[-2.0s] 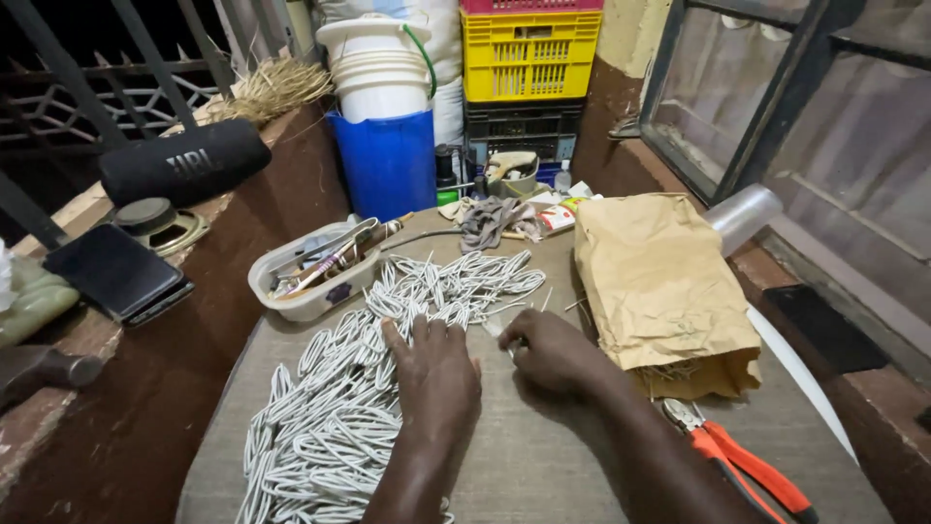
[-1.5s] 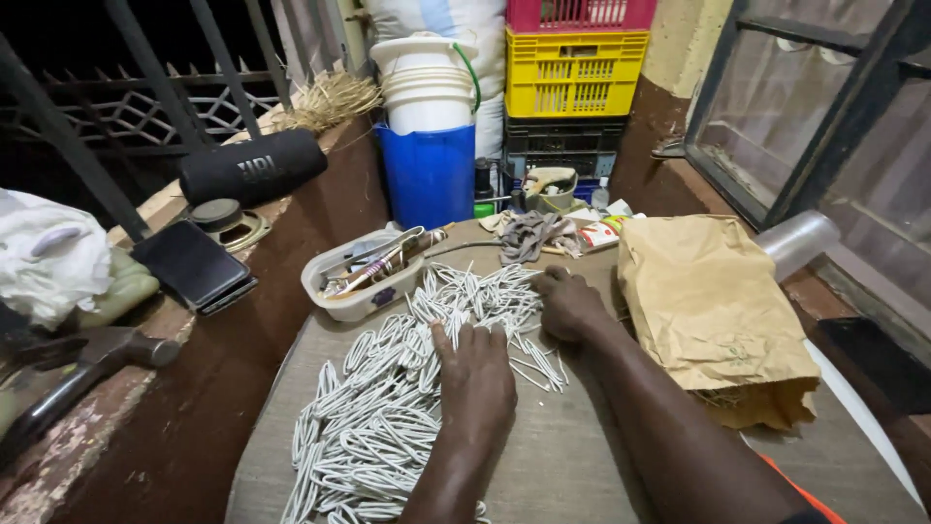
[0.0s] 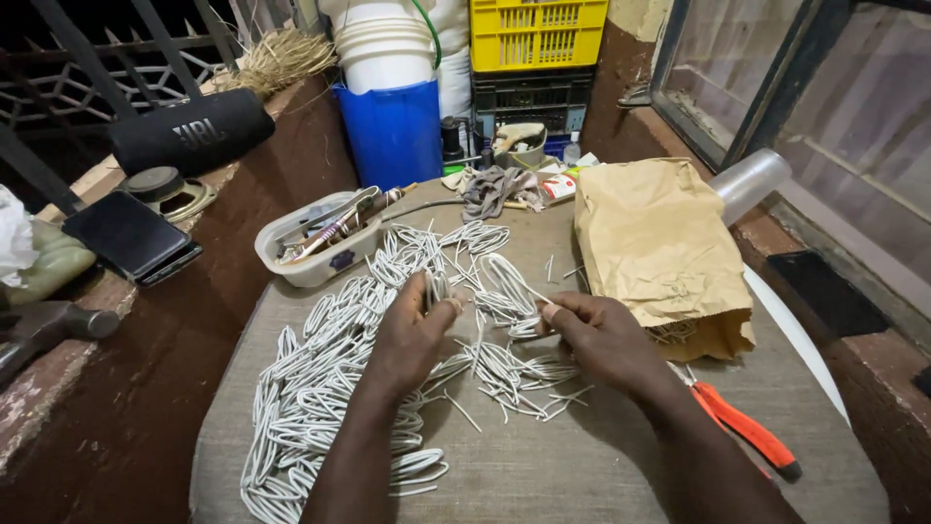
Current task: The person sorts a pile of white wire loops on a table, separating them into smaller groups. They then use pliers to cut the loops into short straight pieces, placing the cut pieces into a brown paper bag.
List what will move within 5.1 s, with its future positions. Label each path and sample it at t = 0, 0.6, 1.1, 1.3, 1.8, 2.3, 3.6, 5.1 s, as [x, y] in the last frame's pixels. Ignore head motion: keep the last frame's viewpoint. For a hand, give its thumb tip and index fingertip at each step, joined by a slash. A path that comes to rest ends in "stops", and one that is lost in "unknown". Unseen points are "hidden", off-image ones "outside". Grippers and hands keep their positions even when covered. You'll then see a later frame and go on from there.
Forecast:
bunch of white wire loops: [435, 287] [431, 285] [463, 287] [429, 280] [445, 284] [449, 286] [450, 288] [394, 274]
white wire loop: hidden hidden hidden hidden hidden hidden [530, 221] [506, 241]
left hand: [459, 314]/[455, 305] [468, 305]/[461, 288] [483, 294]/[466, 310] [475, 291]/[451, 287] [478, 289]/[454, 292] [477, 290]/[455, 293] [478, 287]/[457, 293] [421, 276]/[383, 251]
right hand: [551, 320]/[532, 320] [546, 337]/[532, 315] [494, 332]/[489, 318] [526, 280]/[538, 263] [492, 276]/[507, 273] [515, 270]/[537, 275] [530, 247]/[539, 232] [516, 245]/[528, 250]

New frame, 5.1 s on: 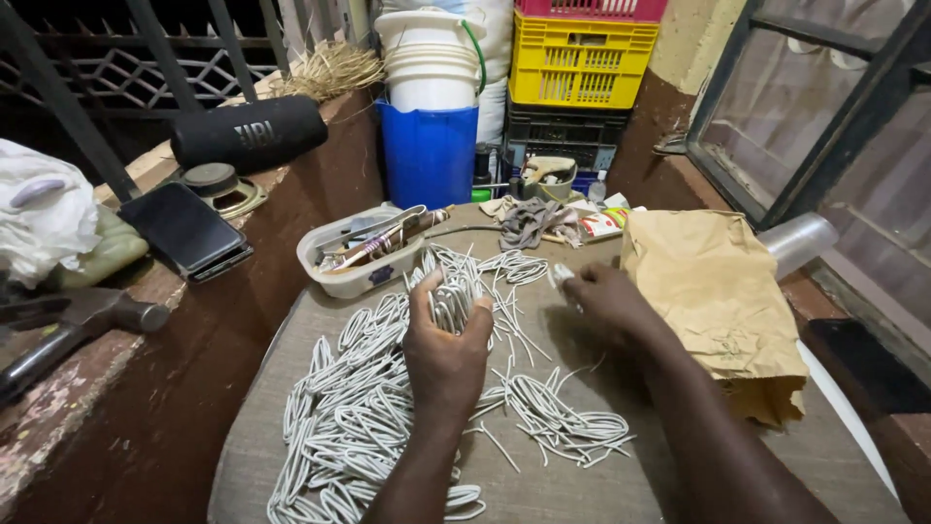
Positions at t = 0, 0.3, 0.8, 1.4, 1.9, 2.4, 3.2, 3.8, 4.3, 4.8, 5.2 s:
white wire loop: [566, 282] [575, 279] [589, 273] stops
right hand: [560, 283]/[569, 288] [542, 277]/[548, 257] [527, 357]/[510, 347] [492, 302]/[482, 293] [502, 312]/[506, 307] [534, 373]/[513, 370] [580, 265]/[574, 246] [531, 329]/[530, 327] [527, 288]/[525, 292] [487, 269]/[492, 271] [523, 341]/[519, 334]

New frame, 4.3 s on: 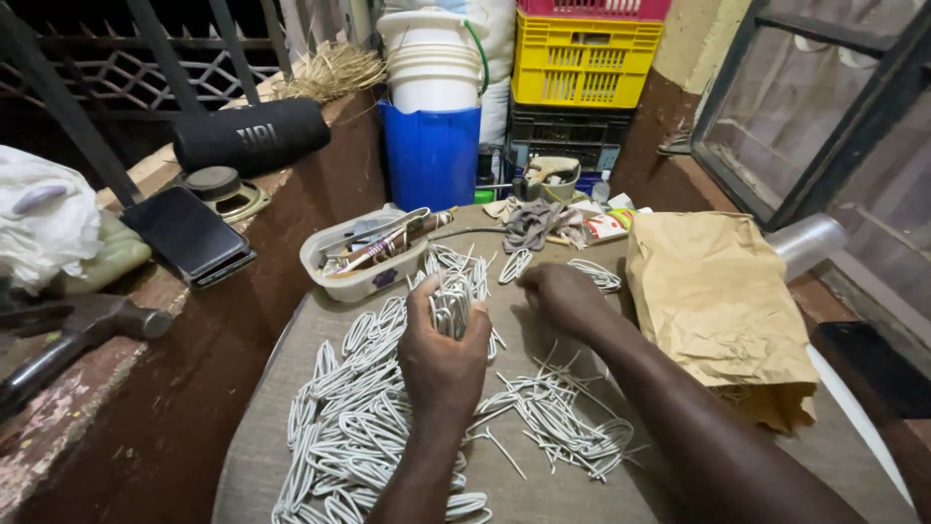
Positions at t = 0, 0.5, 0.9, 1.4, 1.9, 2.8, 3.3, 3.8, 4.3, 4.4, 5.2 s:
bunch of white wire loops: [449, 310] [462, 303] [454, 308] [473, 314] [480, 320] [543, 362] [549, 376] [513, 348] [542, 247] [546, 229] [540, 282]
bunch of cut white wire pieces: [560, 416] [560, 416] [560, 416] [581, 445] [575, 440] [586, 416] [593, 424] [594, 440] stops
white wire loop: [515, 265] [515, 265] [515, 265] [515, 265] [515, 265] [515, 265] [515, 265] [515, 265] [573, 293] [563, 303] [563, 303]
white wire loop: [610, 444] [610, 444] [610, 444] [622, 461] [624, 472] [628, 489] stops
left hand: [484, 311]/[445, 278] [487, 311]/[452, 277] [479, 311]/[443, 273] [503, 327]/[469, 286] [505, 331]/[475, 289] [585, 405]/[556, 377] [580, 423]/[550, 386] [549, 386]/[516, 358] [560, 267]/[541, 255] [568, 257]/[537, 237] [500, 343]/[486, 340]
right hand: [528, 292]/[526, 295] [489, 272]/[493, 274] [525, 345]/[521, 339] [584, 372]/[565, 366] [580, 465]/[602, 442] [597, 380]/[594, 385] [603, 394]/[601, 403] [625, 409]/[619, 424] [594, 420]/[594, 418] [597, 418]/[595, 413] [592, 431]/[585, 422]

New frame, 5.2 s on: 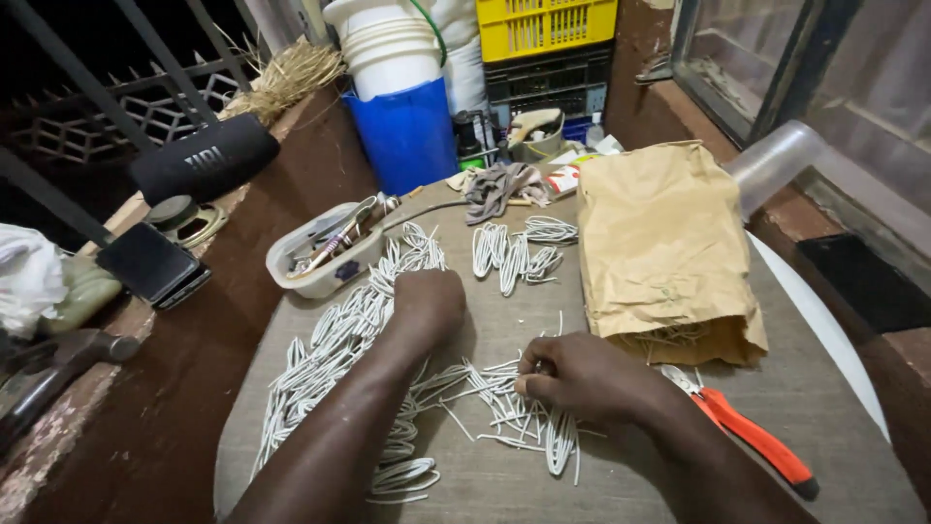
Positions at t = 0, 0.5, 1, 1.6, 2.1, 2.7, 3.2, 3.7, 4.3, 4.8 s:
white wire loop: hidden hidden hidden hidden hidden hidden hidden hidden [437, 266] [484, 238]
left hand: [459, 315]/[448, 314] [499, 262]/[486, 260] [449, 304]/[445, 307] [490, 368]/[499, 356] [447, 394]/[429, 371] [485, 266]/[472, 269] [432, 225]/[444, 226] [425, 271]/[419, 279] [430, 245]/[424, 255] [463, 206]/[469, 214]
right hand: [522, 390]/[526, 382] [523, 389]/[526, 380] [529, 384]/[525, 373] [545, 331]/[536, 328] [530, 359]/[524, 345] [519, 370]/[512, 361] [513, 369]/[512, 365] [512, 375]/[514, 370] [521, 372]/[516, 363] [510, 382]/[509, 371]

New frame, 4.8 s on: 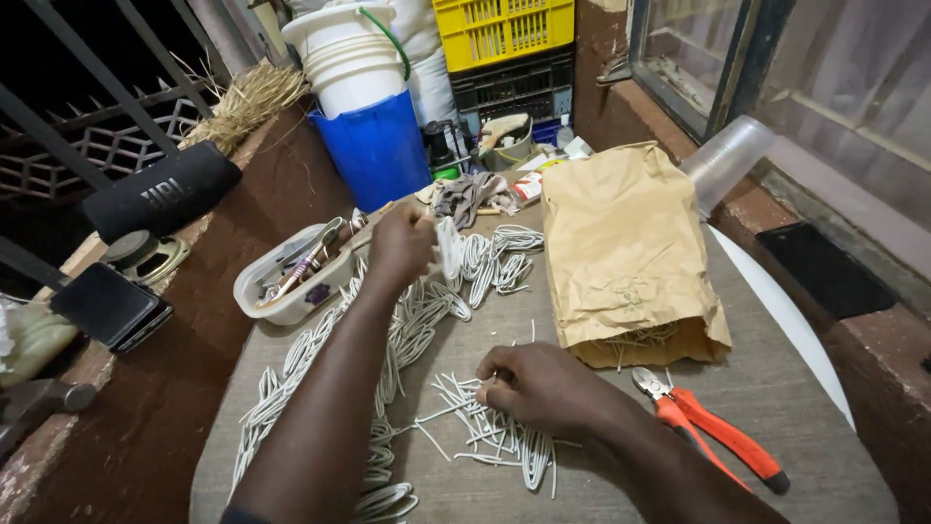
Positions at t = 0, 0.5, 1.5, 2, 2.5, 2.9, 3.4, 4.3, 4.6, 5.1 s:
left hand: [426, 220]/[434, 228] [431, 330]/[449, 293] [441, 213]/[438, 226] [384, 264]/[382, 279] [483, 246]/[480, 251] [405, 276]/[388, 277] [437, 229]/[436, 244] [401, 320]/[391, 311] [410, 299]/[403, 302] [416, 275]/[424, 270]

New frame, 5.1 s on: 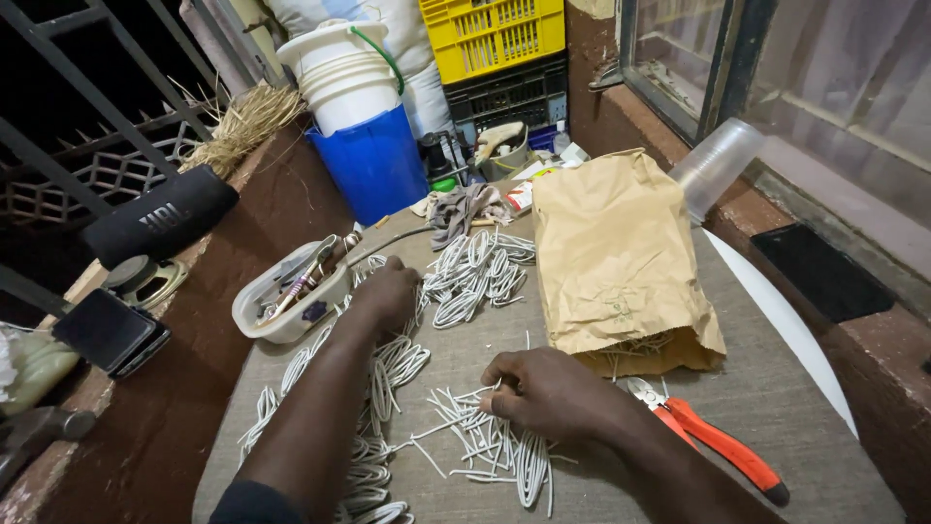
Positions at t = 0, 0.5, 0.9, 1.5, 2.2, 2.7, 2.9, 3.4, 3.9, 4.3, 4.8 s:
white wire loop: [409, 364] [409, 364] [409, 364] [409, 364] [467, 355] [474, 349] [478, 340] hidden hidden hidden hidden
left hand: [411, 287]/[420, 281] [404, 299]/[407, 307] [440, 327]/[414, 319] [444, 336]/[426, 330] [439, 354]/[431, 370] [457, 341]/[469, 330] [458, 348]/[458, 329] [514, 261]/[508, 251] [434, 346]/[438, 338] [392, 325]/[396, 329] [442, 376]/[435, 366]
right hand: [484, 403]/[488, 389] [481, 402]/[485, 390] [489, 405]/[486, 390] [490, 404]/[484, 388] [496, 396]/[493, 380] [497, 387]/[493, 378] [498, 393]/[492, 381] [485, 400]/[489, 392] [494, 398]/[490, 385] stops

